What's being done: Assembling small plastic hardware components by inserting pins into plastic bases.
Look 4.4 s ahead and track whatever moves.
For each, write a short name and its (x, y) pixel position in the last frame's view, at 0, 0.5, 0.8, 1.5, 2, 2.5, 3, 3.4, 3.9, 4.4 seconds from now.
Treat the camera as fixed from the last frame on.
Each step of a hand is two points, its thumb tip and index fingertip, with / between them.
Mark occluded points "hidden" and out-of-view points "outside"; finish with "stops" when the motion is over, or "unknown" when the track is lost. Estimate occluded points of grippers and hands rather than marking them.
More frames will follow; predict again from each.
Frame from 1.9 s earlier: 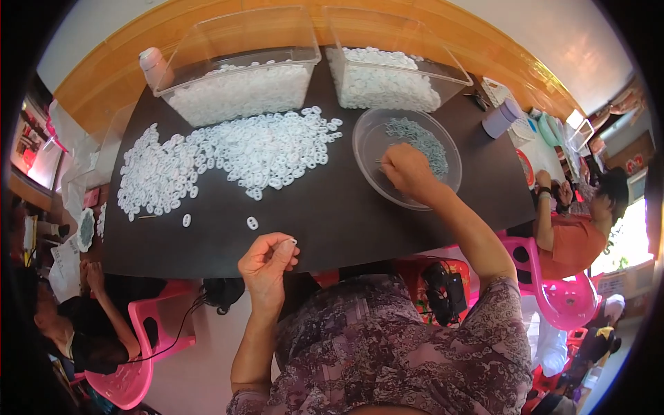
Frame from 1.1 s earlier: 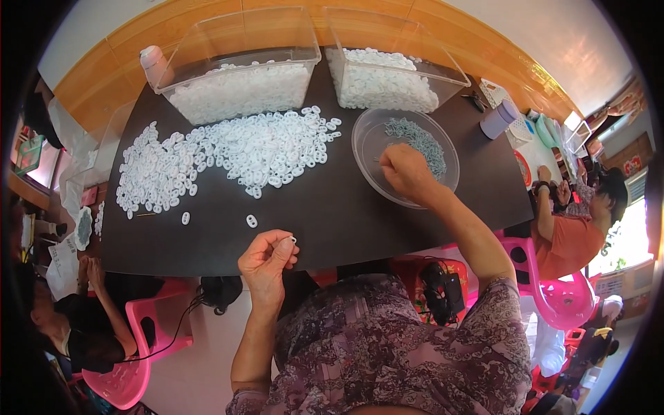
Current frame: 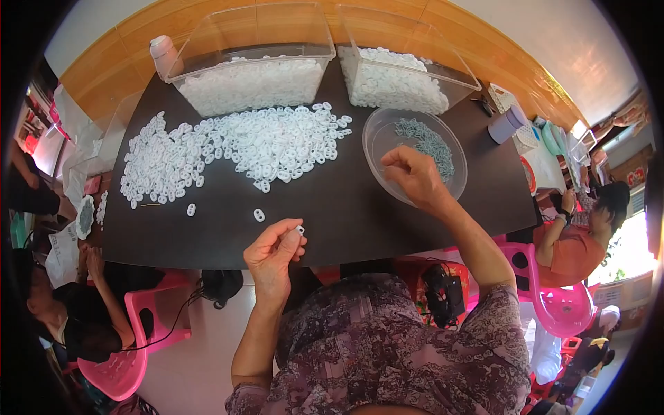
white oval plastic base: (300, 229) (304, 219) (302, 222) (294, 218) (288, 215) (281, 224) (282, 227) (280, 229) (277, 231) (248, 234)
small gray pin: hidden (306, 213) (303, 215) hidden hidden (288, 226) (288, 227) (279, 229) (268, 232) (257, 235)
left hand: (296, 230)/(297, 223) (301, 217)/(301, 211) (300, 218)/(300, 217) (267, 195)/(265, 188) (284, 217)/(286, 210) (280, 224)/(283, 222) (280, 226)/(284, 225) unknown
right hand: (388, 172)/(387, 163) (312, 213)/(309, 203) (307, 213)/(303, 199) (315, 204)/(315, 190) (297, 219)/(296, 204) (298, 224)/(293, 211) (296, 229)/(291, 216) (292, 230)/(290, 218) (289, 230)/(287, 222) (267, 211)/(269, 205)

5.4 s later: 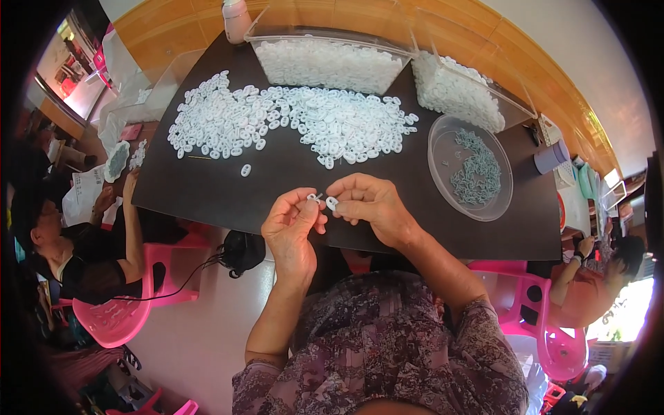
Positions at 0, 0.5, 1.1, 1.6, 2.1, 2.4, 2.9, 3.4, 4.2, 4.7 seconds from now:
white oval plastic base: (312, 197) (318, 202) (319, 205) (330, 209) (328, 213) (328, 213) (329, 213) (338, 213) (338, 216) (338, 219)
small gray pin: (320, 195) (324, 198) (324, 201) (337, 206) (333, 210) hidden hidden hidden hidden hidden
left hand: (312, 200)/(311, 191) (316, 202)/(316, 197) (317, 203)/(319, 202) (329, 211)/(329, 201) (329, 214)/(330, 206) (330, 215)/(330, 206) (331, 214)/(330, 201) (327, 210)/(330, 198) (333, 216)/(331, 202) (331, 218)/(332, 205)
right hand: (339, 208)/(332, 192) (344, 201)/(346, 196) (346, 206)/(342, 198) (350, 198)/(345, 191) (343, 202)/(340, 196) (344, 206)/(340, 201) (343, 215)/(338, 203) (344, 216)/(343, 197) (340, 220)/(341, 199) (341, 223)/(342, 207)

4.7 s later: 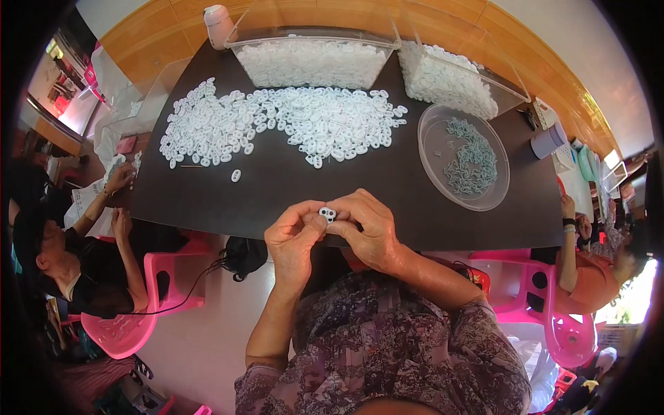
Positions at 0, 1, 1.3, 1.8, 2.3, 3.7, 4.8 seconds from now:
left hand: (322, 217)/(322, 204) (317, 217)/(317, 207) (316, 218)/(316, 209) (313, 217)/(314, 207) (314, 219)/(317, 215) (316, 224)/(320, 216) (306, 165)/(303, 160)
right hand: (332, 222)/(331, 206) (328, 226)/(328, 207) (327, 224)/(327, 206) (323, 225)/(326, 207) (322, 220)/(325, 216) (328, 220)/(329, 212) (475, 62)/(476, 58)

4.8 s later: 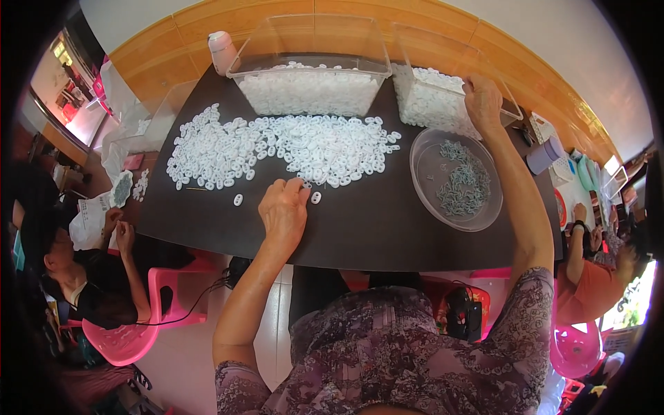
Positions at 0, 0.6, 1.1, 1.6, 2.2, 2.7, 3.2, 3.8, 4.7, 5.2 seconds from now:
white oval plastic base: (306, 185) hidden hidden hidden (312, 228) (315, 228) (314, 231) (316, 235) (320, 241) (320, 240)
small gray pin: hidden hidden hidden hidden (355, 209) (344, 217) (331, 226) (322, 232) hidden hidden
left hand: (304, 191)/(300, 186) (306, 193)/(295, 190) (302, 205)/(295, 199) (302, 223)/(297, 215) (309, 226)/(311, 223) (311, 226)/(312, 224) (319, 234)/(320, 226) (317, 237)/(313, 226) (320, 244)/(315, 232) (321, 242)/(317, 229)
right hand: (465, 85)/(466, 80) (343, 204)/(337, 197) (341, 200)/(335, 195) (345, 210)/(342, 204) (363, 205)/(361, 201) (364, 212)/(365, 211) (338, 228)/(338, 221) (329, 235)/(328, 228) stops

